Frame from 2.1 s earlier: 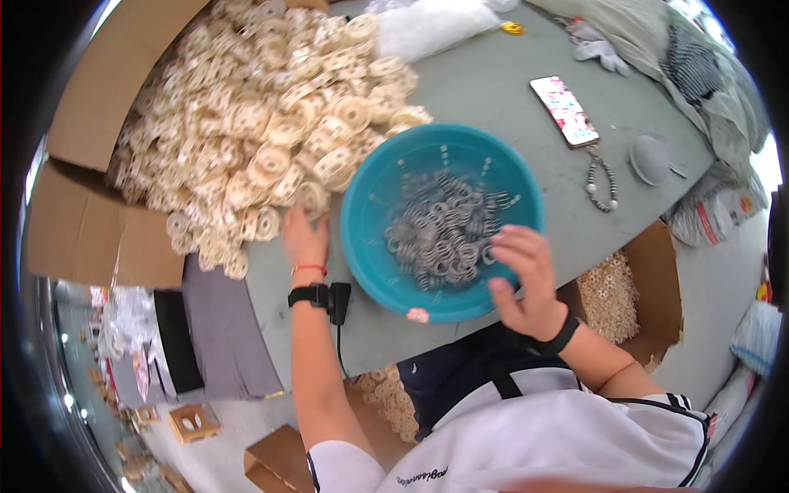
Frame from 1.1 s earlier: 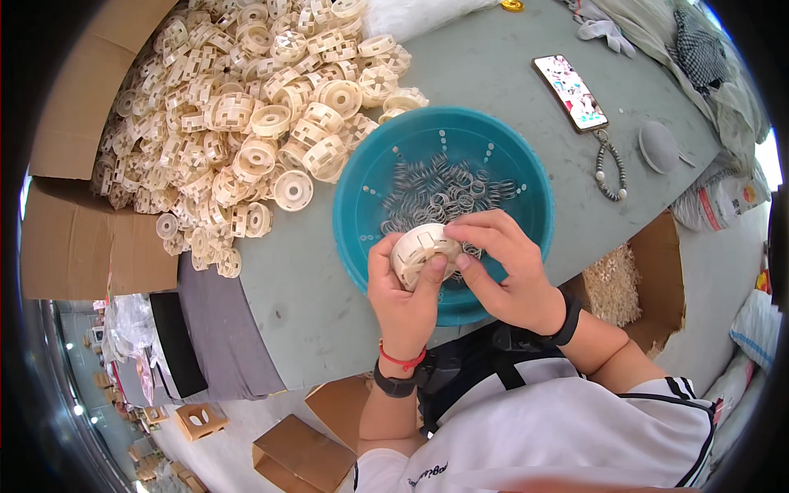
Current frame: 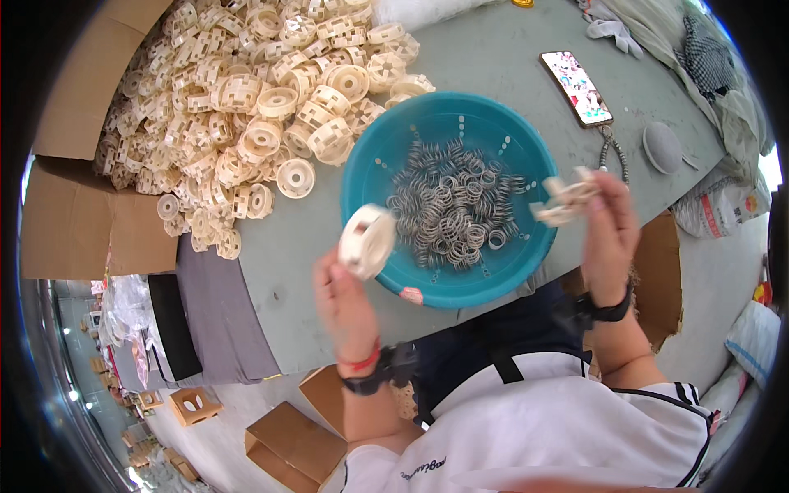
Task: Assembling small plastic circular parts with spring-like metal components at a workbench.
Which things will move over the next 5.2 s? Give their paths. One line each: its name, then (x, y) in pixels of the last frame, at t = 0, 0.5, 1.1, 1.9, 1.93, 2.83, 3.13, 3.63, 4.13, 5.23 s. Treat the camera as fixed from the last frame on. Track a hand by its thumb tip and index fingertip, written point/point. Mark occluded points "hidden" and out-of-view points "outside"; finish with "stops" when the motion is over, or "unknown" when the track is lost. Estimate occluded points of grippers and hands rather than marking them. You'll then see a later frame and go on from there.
cream plastic ring housing: (295, 177) (295, 177) (281, 204) (421, 238) (424, 240) (421, 239) (419, 234) (416, 228) (339, 277) hidden
cream spoked plastic insert: hidden hidden hidden (434, 249) (436, 251) (433, 247) (435, 244) (461, 255) (634, 210) hidden
left hand: (336, 264)/(350, 257) (347, 361)/(346, 348) (285, 209)/(280, 199) (450, 243)/(424, 226) (451, 245)/(422, 227) (444, 242)/(419, 228) (444, 244)/(415, 224) (387, 230)/(404, 224) (329, 301)/(330, 283) (211, 214)/(203, 221)
right hand: (594, 198)/(590, 175) (663, 216)/(672, 200) (471, 274)/(468, 249) (468, 247)/(454, 217) (469, 247)/(456, 215) (463, 248)/(458, 206) (460, 250)/(453, 211) (462, 227)/(451, 224) (656, 205)/(657, 191) (554, 235)/(567, 204)

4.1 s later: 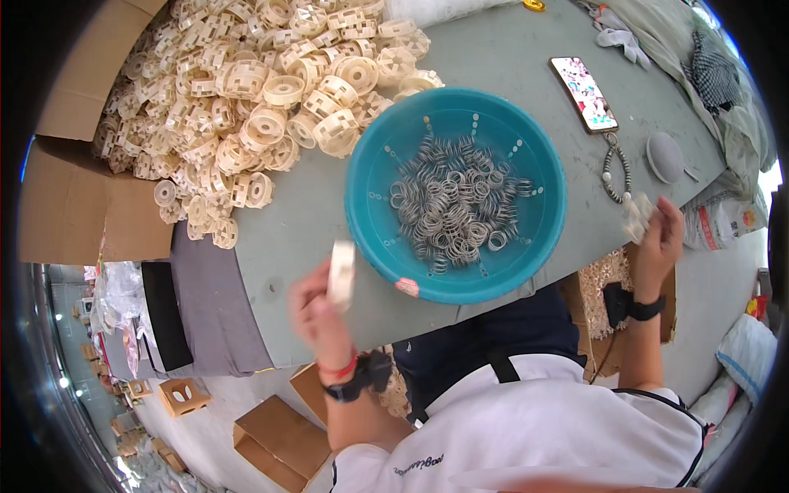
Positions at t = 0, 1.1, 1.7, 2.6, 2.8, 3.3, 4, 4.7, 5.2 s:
cream plastic ring housing: hidden hidden hidden (273, 266) (342, 293) (356, 290) (365, 297) (332, 309) (422, 227)
cream spoked plastic insert: hidden hidden hidden hidden hidden hidden hidden (335, 309) (427, 233)
left hand: (327, 299)/(327, 279) (204, 202)/(195, 209) (245, 184)/(234, 187) (282, 264)/(270, 253) (348, 294)/(333, 283) (377, 290)/(355, 287) (388, 303)/(362, 290) (323, 330)/(323, 282) (438, 235)/(410, 202)
right hand: (659, 215)/(662, 200) (557, 239)/(572, 209) (547, 243)/(556, 218) (542, 234)/(547, 222) (542, 234)/(546, 223) (544, 237)/(547, 226) (550, 237)/(553, 226) (559, 229)/(567, 212) (456, 229)/(446, 195)

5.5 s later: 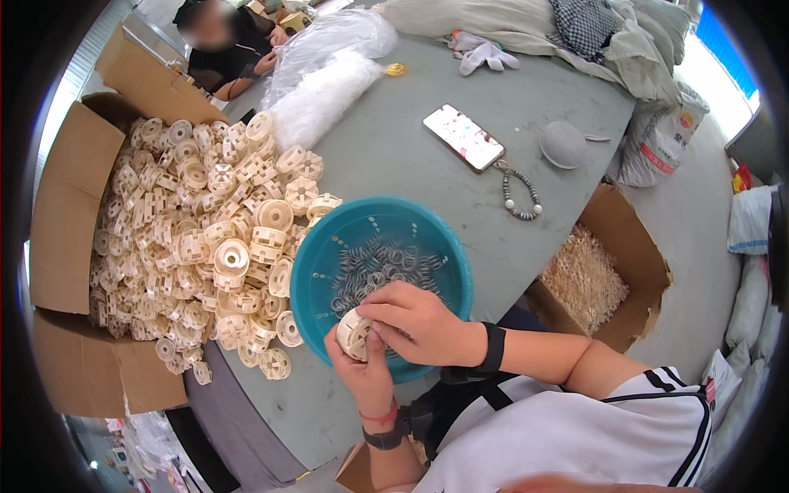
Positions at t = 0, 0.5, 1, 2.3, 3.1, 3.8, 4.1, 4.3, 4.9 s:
cream plastic ring housing: (355, 334) (355, 315) (359, 309) hidden hidden hidden hidden hidden hidden
cream spoked plastic insert: (362, 336) (368, 324) (375, 316) hidden hidden hidden hidden hidden hidden
cream plastic ring housing: (291, 328) (291, 328) (291, 328) (294, 322) (381, 359) (390, 344) (376, 332) (341, 373) hidden
cream spoked plastic insert: hidden hidden hidden hidden (388, 365) (406, 356) (416, 349) (495, 281) hidden
left hand: (371, 330)/(348, 319) (359, 329)/(344, 313) (343, 322)/(349, 317) (307, 334)/(288, 325) (382, 366)/(377, 343) (388, 359)/(377, 338) (394, 357)/(385, 355) (347, 389)/(345, 380) (320, 403)/(308, 400)
right hand: (380, 327)/(365, 312) (376, 323)/(366, 304) (385, 303)/(380, 301) (427, 352)/(414, 345) (410, 356)/(390, 338) (418, 341)/(405, 330) (437, 332)/(429, 326) (516, 270)/(511, 265) (520, 252)/(517, 225)

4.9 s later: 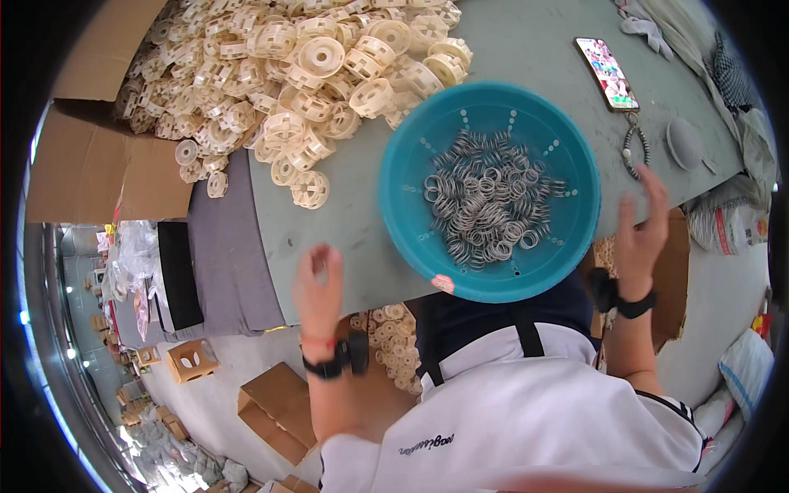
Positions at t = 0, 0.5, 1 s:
cream plastic wheel assembly: (309, 189) (351, 210) (481, 215)
left hand: (338, 255)/(323, 247) (372, 224)/(331, 192) (493, 225)/(475, 195)
right hand: (628, 196)/(639, 170) (530, 241)/(528, 206) (514, 226)/(509, 187)

